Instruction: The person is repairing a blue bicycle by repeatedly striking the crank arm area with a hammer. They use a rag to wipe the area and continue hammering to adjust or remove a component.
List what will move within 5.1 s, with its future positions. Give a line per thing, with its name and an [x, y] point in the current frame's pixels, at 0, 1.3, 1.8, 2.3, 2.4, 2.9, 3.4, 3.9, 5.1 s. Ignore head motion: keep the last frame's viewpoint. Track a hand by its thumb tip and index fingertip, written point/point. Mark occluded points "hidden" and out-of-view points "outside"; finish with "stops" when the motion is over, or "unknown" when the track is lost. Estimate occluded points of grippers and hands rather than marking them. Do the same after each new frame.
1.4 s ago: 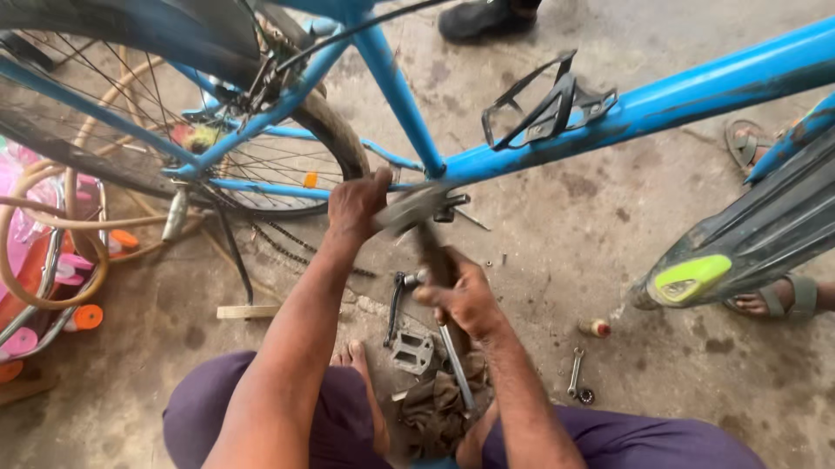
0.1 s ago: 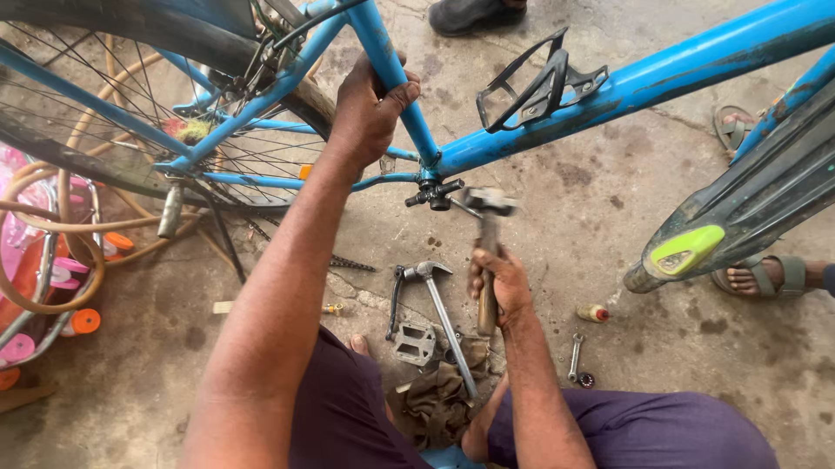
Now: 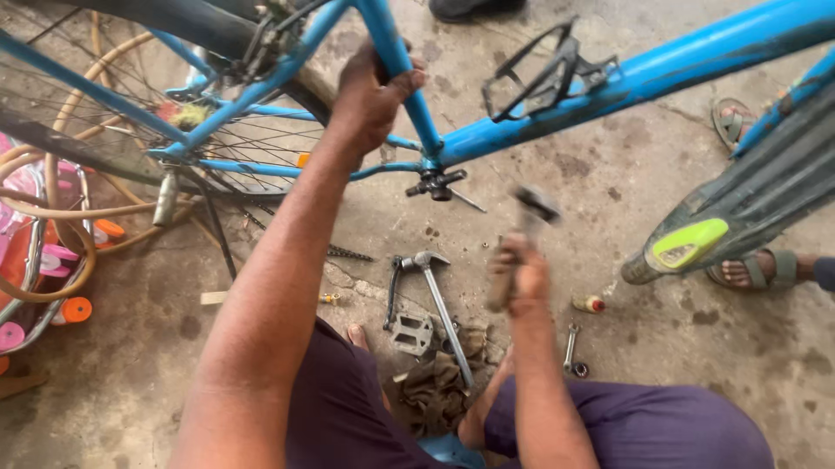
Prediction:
wooden-handled hammer: [519, 237] [576, 265] [545, 247] [495, 232] [497, 250] [477, 274] [460, 278] [466, 272] [504, 242]
blue bicycle: [433, 149] [441, 151] [443, 152] [446, 153] stops
left hand: [422, 73]/[406, 44] [436, 85]/[422, 57] [436, 81]/[421, 60] [439, 76]/[417, 74] [434, 73]/[407, 67] [441, 428]/[434, 429] [403, 460]/[400, 460] [398, 386]/[397, 374] [441, 130]/[427, 83]
right hand: [521, 238]/[518, 232] [580, 243]/[574, 256] [550, 238]/[545, 242] [476, 239]/[480, 238] [486, 240]/[486, 247] [465, 250]/[462, 259] [449, 257]/[444, 260] [455, 245]/[449, 248] [502, 253]/[484, 248]

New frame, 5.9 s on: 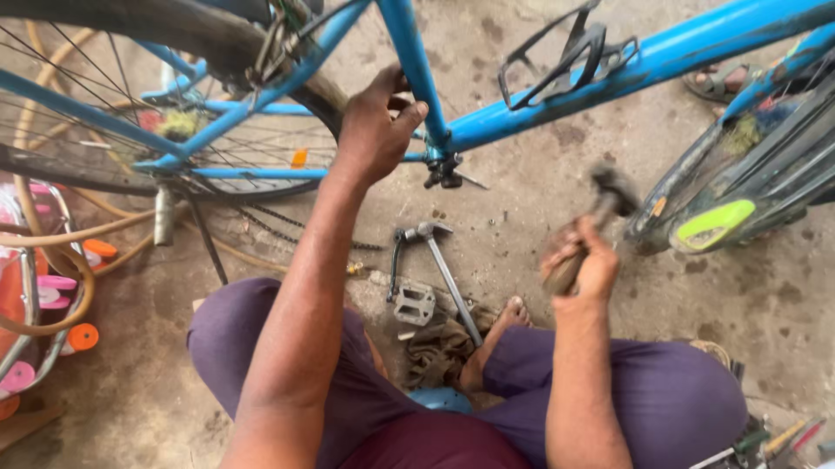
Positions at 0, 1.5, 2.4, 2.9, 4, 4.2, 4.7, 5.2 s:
wooden-handled hammer: [591, 228] [481, 223] [587, 200] [458, 221] [743, 290] [450, 223] [632, 266] [729, 320]
left hand: [421, 107]/[410, 68] [427, 88]/[404, 25] [428, 94]/[405, 45] [417, 84]/[407, 58] [426, 51]/[405, 37] [425, 44]/[403, 31] [430, 48]/[407, 34] [429, 51]/[411, 37]
right hand: [586, 216]/[576, 222] [475, 235]/[474, 236] [539, 245]/[550, 229] [436, 244]/[439, 232] [812, 271]/[811, 272] [432, 255]/[437, 252] [564, 245]/[566, 227] [679, 287]/[705, 260]

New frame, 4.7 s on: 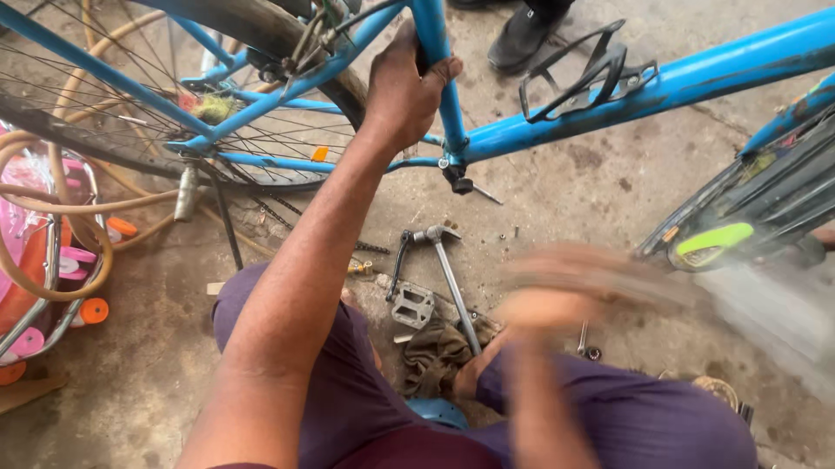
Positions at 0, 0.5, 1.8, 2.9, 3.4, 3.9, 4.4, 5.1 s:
wooden-handled hammer: [639, 287] [734, 348] [717, 296] [538, 200] [444, 209] [426, 222] [422, 217] [469, 261]
left hand: [456, 61]/[435, 46] [455, 63]/[438, 49] [458, 66]/[440, 50] [469, 62]/[446, 49] [469, 59]/[449, 50] [470, 63]/[449, 54] [461, 66]/[445, 58] [398, 144]/[401, 132]
right hand: [573, 260]/[575, 243] [686, 312]/[713, 287] [690, 293]/[728, 257] [491, 243]/[501, 228] [418, 243]/[428, 238] [404, 253]/[414, 240] [402, 261]/[415, 249] [456, 253]/[458, 260]

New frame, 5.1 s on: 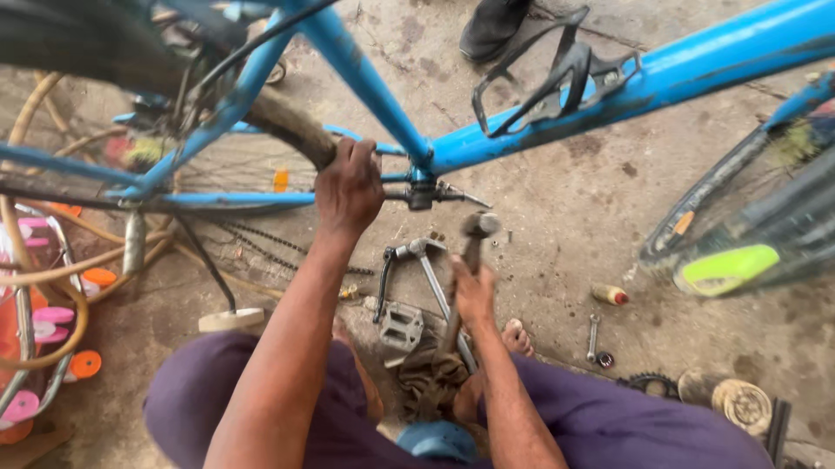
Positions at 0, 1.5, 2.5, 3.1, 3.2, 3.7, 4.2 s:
wooden-handled hammer: [467, 267] [459, 264] [478, 263] [468, 261] [463, 240] [475, 259] [461, 244]
left hand: [372, 157]/[372, 144] [383, 155]/[377, 146] [385, 138]/[395, 131] [392, 136]/[400, 126] [394, 138]/[403, 127] [406, 140]/[402, 130] [405, 198]/[399, 186]
right hand: [452, 261]/[455, 267] [446, 271]/[459, 265] [469, 254]/[469, 261] [458, 249]/[455, 255] [462, 248]/[453, 241] [453, 269]/[468, 254] [445, 238]/[444, 240]

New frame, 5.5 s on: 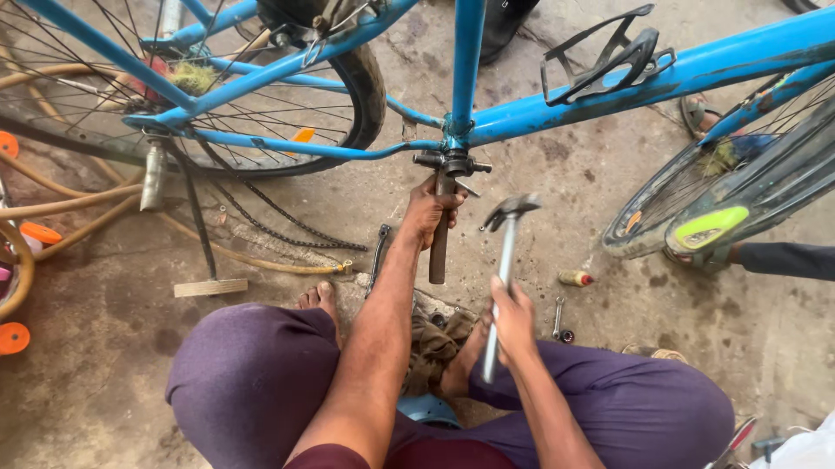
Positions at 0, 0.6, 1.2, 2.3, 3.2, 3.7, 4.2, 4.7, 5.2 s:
wooden-handled hammer: [442, 212] [451, 213] [451, 234] [440, 242] [410, 316] stops
steel claw hammer: [502, 274] [542, 226] [468, 214] [463, 225] [538, 177] [483, 164] [497, 175] [442, 219] [522, 207]
left hand: [462, 199]/[459, 186] [472, 194]/[470, 184] [465, 187]/[467, 179] [465, 184]/[460, 169] [343, 99]/[346, 101] [337, 118]/[353, 113] [340, 123]/[355, 115] [342, 118]/[350, 109] [389, 162]/[350, 157]
right hand: [491, 281]/[487, 282] [546, 261]/[526, 235] [463, 223]/[472, 178] [464, 238]/[462, 208] [511, 254]/[526, 218] [483, 246]/[497, 206] [488, 225]/[503, 189] [432, 239]/[431, 232] [504, 221]/[496, 217]

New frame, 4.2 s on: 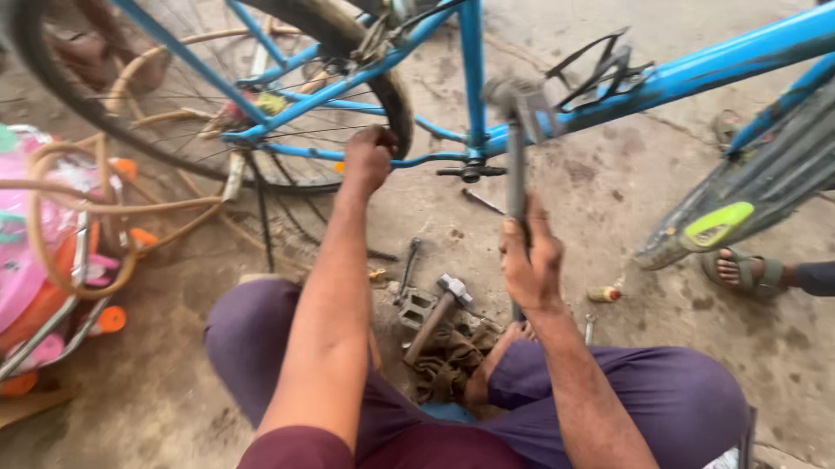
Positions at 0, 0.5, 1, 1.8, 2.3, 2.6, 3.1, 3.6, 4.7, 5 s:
steel claw hammer: [517, 182] [471, 228] [539, 211] [483, 264] [464, 258] [457, 256] [471, 282] [482, 288] [506, 272] [506, 272]
blue bicycle: [475, 142] [474, 135] [470, 143] [459, 144] [456, 140] [458, 140] [462, 139] [464, 139] stops
left hand: [382, 146]/[396, 139] [384, 141]/[391, 134] [424, 180]/[390, 177] [425, 180]/[390, 175] [422, 181]/[384, 166] [422, 179]/[385, 171] [411, 178]/[393, 170] [418, 175]/[400, 162] [426, 240]/[412, 216] [452, 236]/[443, 209]
right hand: [510, 228]/[524, 195] [462, 246]/[461, 242] [524, 222]/[517, 220] [476, 259]/[479, 268] [449, 275]/[449, 267] [440, 271]/[444, 268] [455, 280]/[456, 287] [470, 287]/[476, 287] [450, 286]/[459, 268] [411, 324]/[415, 315]

